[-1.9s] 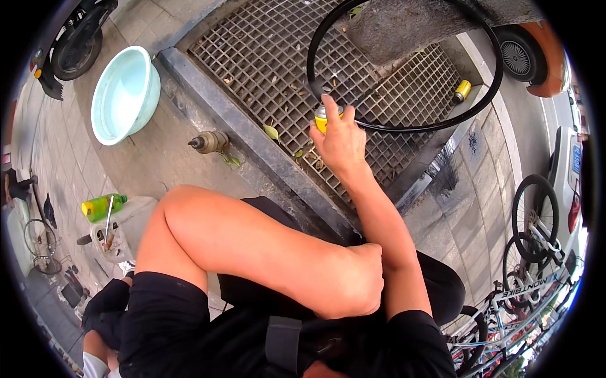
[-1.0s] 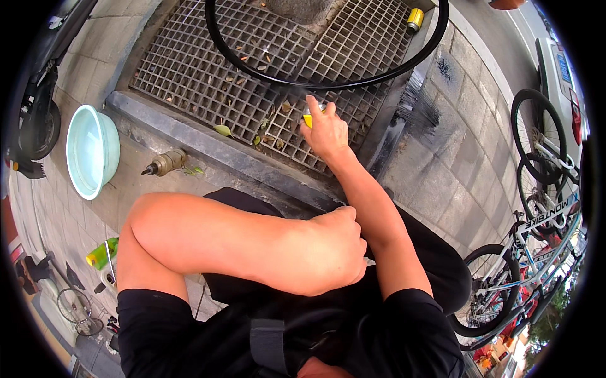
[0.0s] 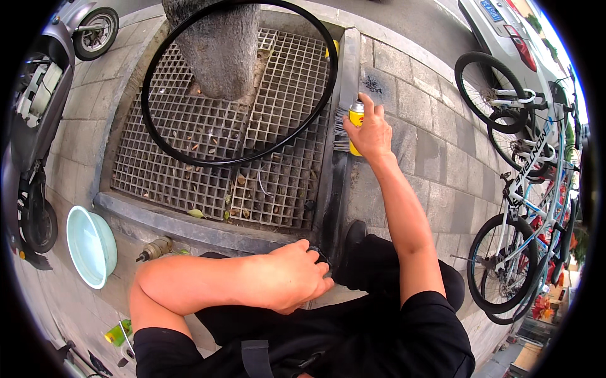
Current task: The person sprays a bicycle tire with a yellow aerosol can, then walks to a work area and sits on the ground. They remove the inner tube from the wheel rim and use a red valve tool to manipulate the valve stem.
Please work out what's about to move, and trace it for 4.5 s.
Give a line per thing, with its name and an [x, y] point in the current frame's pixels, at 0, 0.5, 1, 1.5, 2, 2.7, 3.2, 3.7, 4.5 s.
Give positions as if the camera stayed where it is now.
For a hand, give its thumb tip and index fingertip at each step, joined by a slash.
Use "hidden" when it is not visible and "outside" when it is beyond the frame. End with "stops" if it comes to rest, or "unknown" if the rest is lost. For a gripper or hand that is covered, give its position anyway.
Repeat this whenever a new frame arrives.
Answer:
yellow aerosol spray can: [357, 128] [358, 79] [264, 82] [220, 92] [204, 117] [252, 167] [252, 182] [297, 168] [334, 50]
left hand: [301, 298]/[318, 281] [304, 298]/[323, 283] [295, 305]/[311, 287] [295, 298]/[306, 283] [294, 303]/[311, 283] [283, 320]/[290, 306] [270, 322]/[278, 308] [271, 324]/[280, 310] [277, 328]/[289, 317]
right hand: [347, 115]/[363, 90] [339, 67]/[351, 35] [258, 65]/[289, 38] [206, 83]/[230, 49] [190, 120]/[197, 82] [243, 170]/[236, 143] [238, 179]/[241, 150] [289, 166]/[289, 139] [339, 71]/[321, 44]

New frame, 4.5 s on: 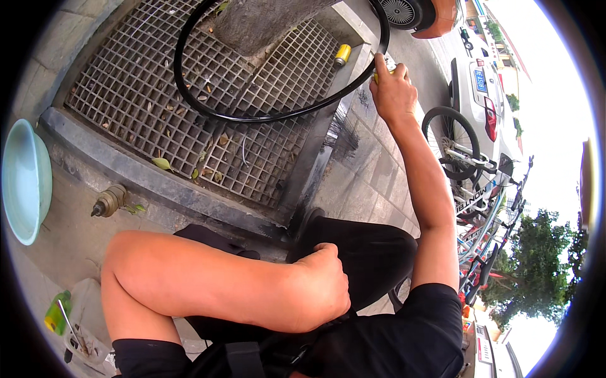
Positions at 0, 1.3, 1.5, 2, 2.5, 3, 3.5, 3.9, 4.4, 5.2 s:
yellow aerosol spray can: [384, 70] [307, 48] [311, 45] [281, 86] [294, 180] [294, 192] [301, 195] [305, 194] [305, 179] [447, 331]
left hand: [307, 304]/[316, 291] [298, 298]/[309, 285] [297, 300]/[306, 285] [297, 295]/[313, 274] [302, 285]/[312, 260] [306, 253]/[312, 230] [322, 237]/[327, 219] [337, 260]/[340, 239] [314, 251]/[314, 238] [238, 331]/[215, 311]
right hand: [377, 86]/[378, 60] [345, 42]/[351, 45] [350, 40]/[351, 43] [276, 77]/[295, 42] [286, 186]/[272, 149] [289, 202]/[264, 174] [297, 203]/[271, 181] [299, 203]/[274, 182] [293, 189]/[270, 167] [448, 331]/[432, 284]

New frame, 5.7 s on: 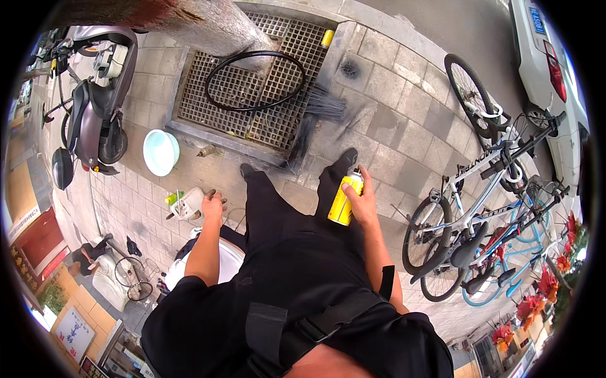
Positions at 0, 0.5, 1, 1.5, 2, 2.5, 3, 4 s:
yellow aerosol spray can: [346, 198] [424, 160] [449, 62] outside outside outside outside outside
left hand: [220, 192]/[215, 189] [294, 170]/[286, 167] [292, 68]/[276, 66] unknown
right hand: [344, 186]/[359, 167] [427, 146]/[438, 130] [448, 44]/[452, 39] outside outside outside outside outside

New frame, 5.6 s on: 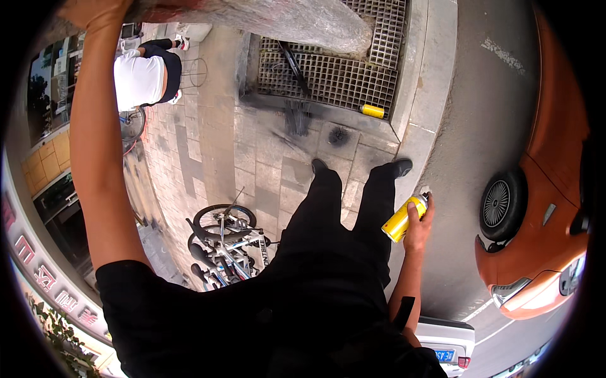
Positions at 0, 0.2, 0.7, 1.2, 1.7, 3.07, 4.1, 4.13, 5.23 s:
yellow aerosol spray can: [404, 218] [410, 224] [417, 249] [331, 184] [275, 180] [216, 171] [192, 143] [192, 144] hidden
right hand: [412, 204]/[427, 195] [417, 211]/[435, 197] [401, 247]/[429, 242] [316, 175]/[335, 157] [264, 185]/[283, 173] [210, 172]/[222, 172] [188, 143]/[193, 127] [188, 144]/[192, 128] [157, 150]/[159, 140]

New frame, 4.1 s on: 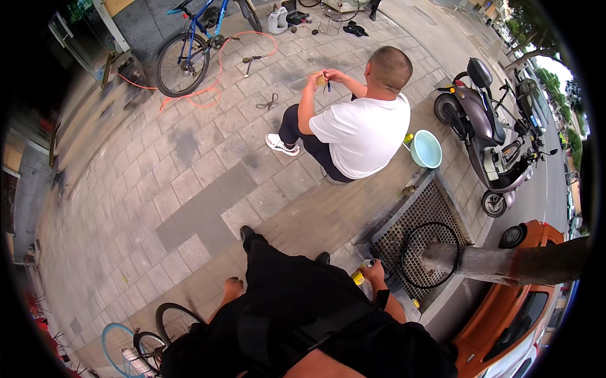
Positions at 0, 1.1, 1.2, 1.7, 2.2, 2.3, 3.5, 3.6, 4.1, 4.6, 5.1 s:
yellow aerosol spray can: [362, 273] hidden hidden [140, 112] [132, 112] [131, 108] [109, 53] [109, 52] [113, 54] [121, 56] [121, 56]
left hand: [238, 281]/[236, 277] [152, 224]/[154, 228] [145, 230]/[147, 233] [139, 226]/[141, 230] [87, 174]/[88, 179] [92, 176]/[93, 183] [117, 67]/[118, 62] [117, 65]/[117, 63] [120, 65]/[115, 66] [125, 64]/[121, 67] [130, 82]/[131, 84]
right hand: [359, 270]/[376, 261] [246, 189]/[260, 181] [231, 166]/[242, 157] [151, 117]/[160, 105] [140, 119]/[150, 111] [139, 116]/[149, 109] [116, 67]/[125, 64] [123, 70]/[131, 70] [116, 113]/[121, 119] [104, 108]/[105, 115] [103, 124]/[103, 133]

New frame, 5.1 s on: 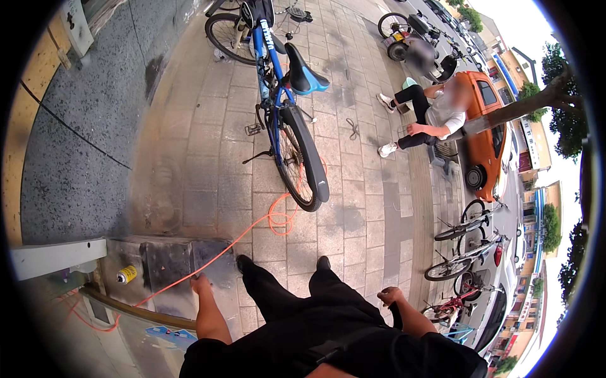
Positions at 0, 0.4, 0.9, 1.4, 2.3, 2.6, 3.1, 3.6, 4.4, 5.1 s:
left hand: [198, 272]/[193, 273] [261, 248]/[254, 244] [291, 250]/[282, 248] [330, 202]/[319, 200] [344, 162]/[335, 166] [355, 165]/[347, 170] [334, 79]/[325, 81] [334, 104]/[328, 110] [338, 58]/[333, 62] [312, 4]/[306, 6]
right hand: [375, 294]/[379, 295] [368, 278]/[368, 281] [380, 274]/[377, 279] [375, 271]/[376, 275] [401, 173]/[400, 174] [405, 136]/[404, 138] [403, 115]/[402, 117] [393, 95]/[392, 98] [375, 50]/[375, 52] [365, 25]/[365, 28]

